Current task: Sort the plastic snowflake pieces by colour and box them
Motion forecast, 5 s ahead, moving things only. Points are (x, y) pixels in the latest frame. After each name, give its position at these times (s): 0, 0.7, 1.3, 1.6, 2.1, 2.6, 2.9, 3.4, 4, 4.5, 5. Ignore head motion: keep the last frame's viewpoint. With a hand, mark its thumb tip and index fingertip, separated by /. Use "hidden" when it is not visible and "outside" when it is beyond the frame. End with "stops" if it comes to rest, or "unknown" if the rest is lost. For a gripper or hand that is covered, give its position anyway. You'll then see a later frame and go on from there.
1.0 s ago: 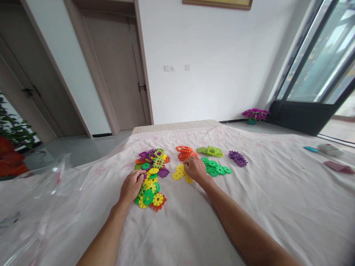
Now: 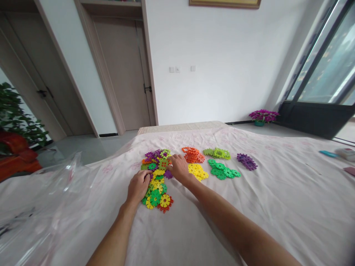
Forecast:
lime green snowflake piece: (164, 164) (165, 166) (214, 150) (220, 152) (219, 153) hidden hidden hidden hidden hidden hidden
large orange snowflake piece: hidden hidden (167, 166) (167, 166) (167, 166) (167, 168) (166, 172) (166, 174) (184, 159) stops
right hand: (167, 166)/(168, 160) (168, 164)/(168, 164) (217, 150)/(217, 149) (223, 154)/(224, 150) (189, 163)/(183, 160) (169, 181)/(166, 173) (169, 180)/(167, 173) (170, 176)/(170, 177) (189, 158)/(186, 160) (187, 161)/(184, 158) (171, 178)/(173, 179)

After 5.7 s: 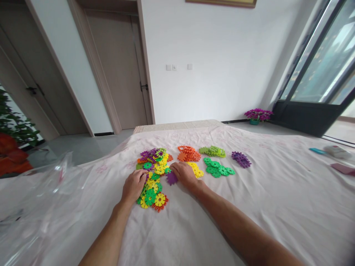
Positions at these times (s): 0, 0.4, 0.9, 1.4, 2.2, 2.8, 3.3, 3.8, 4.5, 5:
large purple snowflake piece: (172, 178) (172, 170) (231, 152) (233, 155) (238, 159) stops
yellow snowflake piece: (160, 169) (160, 169) (160, 169) (160, 169) (160, 169) (160, 171) (186, 160) (187, 163) (188, 166) hidden
green snowflake piece: (168, 171) (168, 171) (168, 171) (168, 171) (168, 171) (168, 171) (168, 171) (168, 171) (165, 173) (191, 157)
right hand: (171, 168)/(171, 171) (173, 167)/(171, 167) (234, 151)/(233, 150) unknown

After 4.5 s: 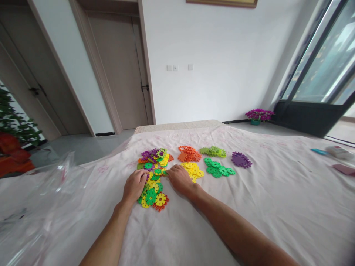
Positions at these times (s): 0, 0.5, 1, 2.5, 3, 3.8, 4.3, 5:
green snowflake piece: (165, 173) (191, 157) (208, 161) (209, 163) hidden hidden hidden hidden
green snowflake piece: hidden (158, 172) (158, 172) (158, 172) (158, 172) (160, 175) (178, 162) (195, 163)
left hand: (145, 174)/(149, 172) (145, 174)/(149, 172) (145, 174)/(148, 172) (145, 174)/(149, 172) (145, 174)/(149, 172) (154, 178)/(157, 172) (153, 178)/(157, 174) (150, 177)/(155, 174)
right hand: (167, 176)/(169, 178) (193, 155)/(190, 153) (213, 160)/(210, 160) (176, 168)/(172, 166) (178, 170)/(174, 168) (162, 178)/(163, 178) (181, 160)/(177, 159) (202, 157)/(198, 157)

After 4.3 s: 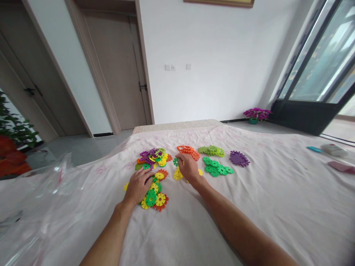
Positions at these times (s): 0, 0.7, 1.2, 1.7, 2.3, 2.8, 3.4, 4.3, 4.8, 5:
green snowflake piece: (176, 162) (193, 162) (206, 162) hidden hidden hidden hidden hidden hidden hidden
yellow snowflake piece: (159, 176) (159, 176) (158, 175) (160, 172) (183, 166) hidden hidden hidden hidden hidden
large orange snowflake piece: (164, 174) (164, 174) (164, 174) (164, 174) (164, 174) (164, 174) (161, 176) (179, 154) (183, 151) (184, 151)
right hand: (179, 160)/(175, 158) (201, 157)/(196, 156) (159, 181)/(159, 176) (162, 176)/(164, 179) (186, 163)/(186, 166) (173, 171)/(170, 167) (164, 179)/(166, 180) (183, 153)/(181, 149) (190, 155)/(187, 148) (182, 167)/(176, 159)

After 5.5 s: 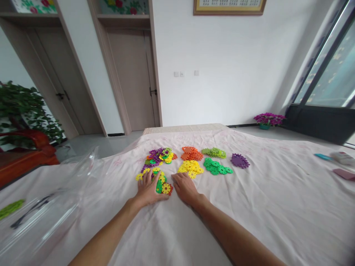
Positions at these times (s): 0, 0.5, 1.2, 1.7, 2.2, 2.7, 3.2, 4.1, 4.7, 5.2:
pile of mixed-colour snowflake pieces: (159, 174) (157, 162) (155, 162) (153, 167) (153, 167) (153, 167) (153, 168) (152, 169) (155, 169) (156, 170)
left hand: (166, 195)/(159, 171) (168, 170)/(160, 159) (176, 158)/(174, 155) (168, 164)/(165, 159) (163, 173)/(157, 166) (169, 172)/(169, 166) (152, 168)/(149, 160) (150, 166)/(146, 162) (146, 160)/(147, 156) (146, 161)/(147, 159)

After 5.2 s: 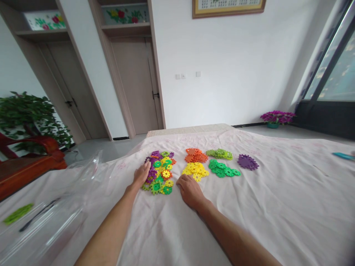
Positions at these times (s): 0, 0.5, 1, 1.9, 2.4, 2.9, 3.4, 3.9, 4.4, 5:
yellow snowflake piece: (169, 183) (169, 183) (169, 183) (168, 177) (174, 170) (192, 165) hidden hidden hidden hidden
left hand: (149, 164)/(149, 161) (154, 177)/(148, 164) (164, 181)/(155, 165) (148, 171)/(147, 168) stops
right hand: (180, 184)/(177, 186) (180, 185)/(176, 186) (179, 184)/(175, 186) (171, 181)/(174, 180) (179, 172)/(176, 168) (198, 163)/(195, 162) (194, 164)/(192, 164) (192, 166)/(190, 164) (193, 160)/(191, 162) (188, 155)/(192, 162)

